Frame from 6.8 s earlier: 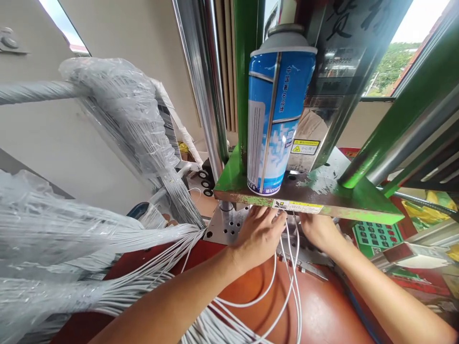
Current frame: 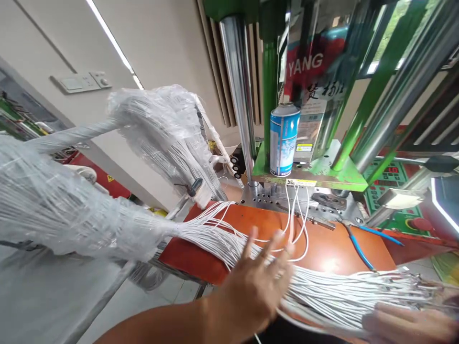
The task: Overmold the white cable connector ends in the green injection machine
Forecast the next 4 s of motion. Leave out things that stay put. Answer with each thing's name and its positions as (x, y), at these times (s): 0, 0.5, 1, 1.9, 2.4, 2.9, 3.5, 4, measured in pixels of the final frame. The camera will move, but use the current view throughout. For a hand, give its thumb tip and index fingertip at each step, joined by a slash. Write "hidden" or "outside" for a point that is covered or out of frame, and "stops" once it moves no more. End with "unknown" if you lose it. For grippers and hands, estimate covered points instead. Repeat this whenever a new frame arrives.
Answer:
bunch of four white cables: hidden hidden (297, 243) (291, 249) (285, 248) (291, 250) (287, 250) (293, 247)

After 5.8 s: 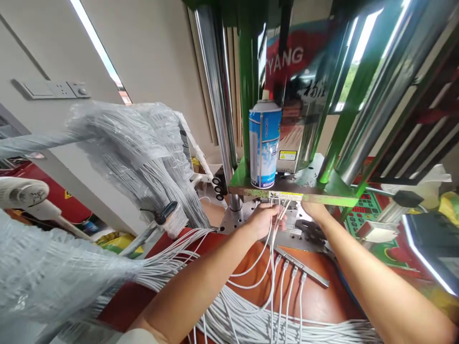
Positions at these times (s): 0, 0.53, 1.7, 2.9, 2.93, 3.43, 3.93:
metal connector holder bar: (300, 266) (300, 266) (300, 266) (288, 263) stops
metal connector holder bar: hidden (305, 245) (294, 247) stops
bunch of four white cables: (277, 220) (293, 274) (191, 237) stops
left hand: (285, 204)/(285, 212) (301, 285)/(304, 312) (290, 284)/(287, 293) (293, 280)/(286, 285) (293, 281)/(287, 285) (313, 316)/(298, 299) (298, 288)/(291, 296)
right hand: (289, 192)/(292, 188) (315, 240)/(314, 247) (346, 302)/(338, 288) (310, 285)/(305, 286) (309, 284)/(305, 285) (310, 281)/(303, 277) (310, 285)/(304, 282)

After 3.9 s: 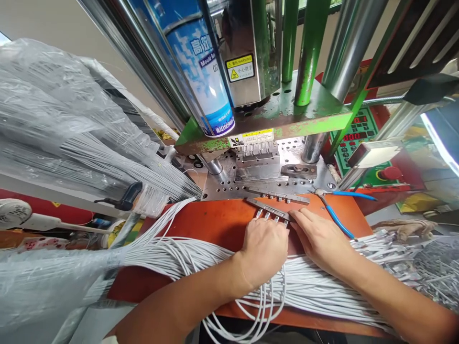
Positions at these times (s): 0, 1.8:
bunch of four white cables: (271, 241) (258, 180)
left hand: (284, 231)/(279, 238) (256, 165)/(262, 155)
right hand: (296, 226)/(291, 224) (266, 160)/(256, 154)

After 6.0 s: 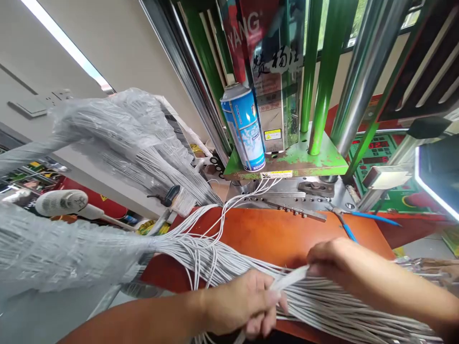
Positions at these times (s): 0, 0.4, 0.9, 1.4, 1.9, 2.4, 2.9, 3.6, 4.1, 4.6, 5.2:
metal connector holder bar: (296, 210) (296, 210) (290, 214) (287, 216) (287, 214) (289, 214) (286, 213) (285, 213) stops
bunch of four white cables: (287, 281) (284, 241) (269, 229) (271, 234) (269, 236) (268, 236) (266, 235) (270, 235) (268, 239) (271, 234) (274, 242)
left hand: (295, 300)/(294, 321) (305, 232)/(304, 247) (290, 222)/(282, 232) (290, 229)/(288, 235) (286, 224)/(282, 233) (287, 225)/(286, 233) (272, 209)/(270, 217) (272, 210)/(272, 219) (271, 211)/(270, 220) (278, 230)/(272, 236) (275, 223)/(270, 229)

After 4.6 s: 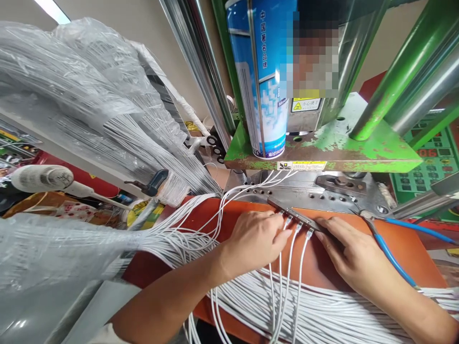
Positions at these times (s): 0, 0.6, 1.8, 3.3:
metal connector holder bar: (298, 217) (299, 220) (295, 221) (307, 238)
bunch of four white cables: (268, 182) (268, 182) (268, 182) (303, 197)
bunch of four white cables: (288, 250) (289, 256) (292, 258) (290, 270)
left hand: (293, 240)/(284, 245) (286, 226)/(279, 232) (296, 230)/(292, 240) (313, 198)/(310, 201)
right hand: (318, 236)/(313, 229) (318, 238)/(309, 228) (316, 232)/(308, 222) (333, 159)/(331, 163)

